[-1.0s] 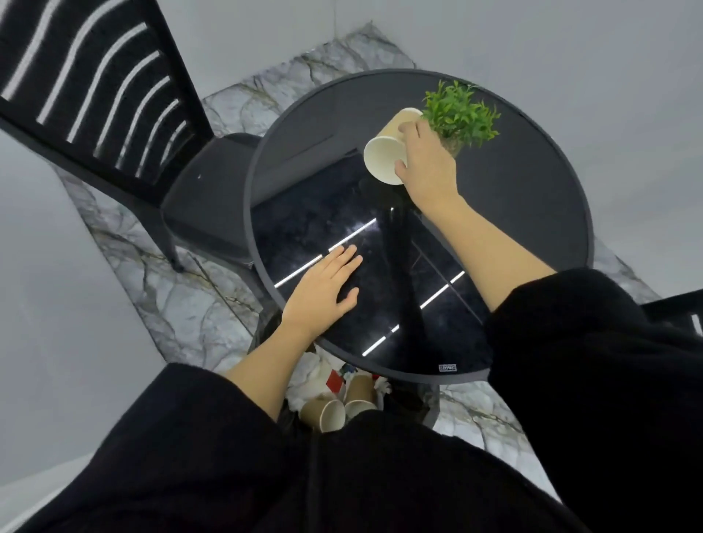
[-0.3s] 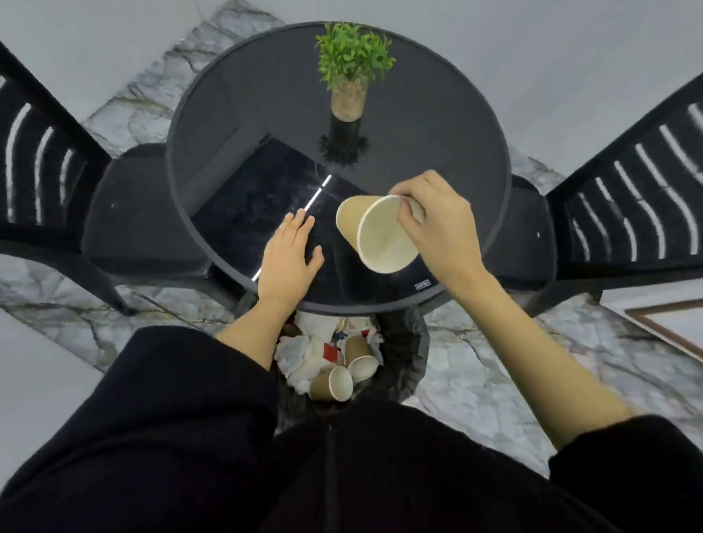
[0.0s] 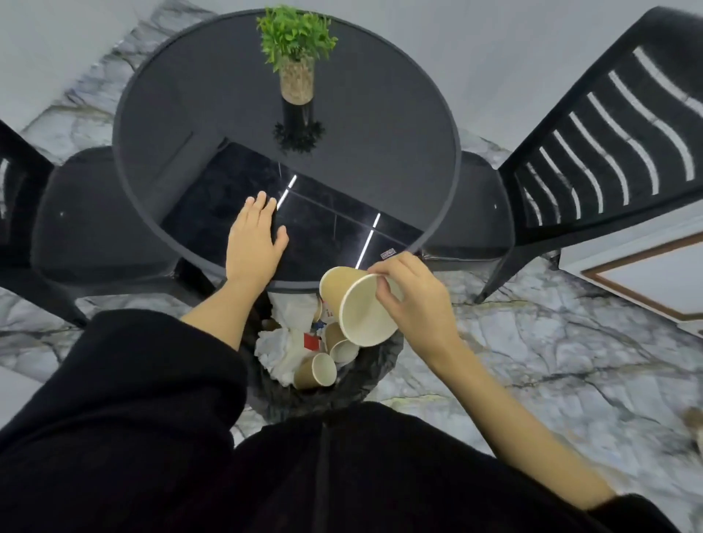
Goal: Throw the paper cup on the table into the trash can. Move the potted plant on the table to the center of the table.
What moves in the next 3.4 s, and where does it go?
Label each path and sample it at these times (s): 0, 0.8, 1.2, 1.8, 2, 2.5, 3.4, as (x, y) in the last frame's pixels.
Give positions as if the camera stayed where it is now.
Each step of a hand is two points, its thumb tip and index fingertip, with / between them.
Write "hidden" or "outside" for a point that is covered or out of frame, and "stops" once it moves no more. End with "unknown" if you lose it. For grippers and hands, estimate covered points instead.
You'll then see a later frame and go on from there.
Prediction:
brown paper cup: (359, 306) (330, 328) (330, 328) (330, 328) (330, 328) hidden hidden
small green potted plant: (297, 53) (297, 53) (297, 53) (297, 53) (297, 53) (293, 49) (308, 98)
left hand: (281, 225)/(268, 198) (235, 307)/(232, 277) (258, 237)/(255, 209) (277, 197)/(270, 175) (276, 201)/(270, 178) stops
right hand: (382, 277)/(372, 273) (345, 320)/(336, 310) (358, 264)/(351, 253) (342, 141)/(338, 129) (326, 124)/(327, 105) (284, 84)/(302, 65) (300, 135)/(315, 107)

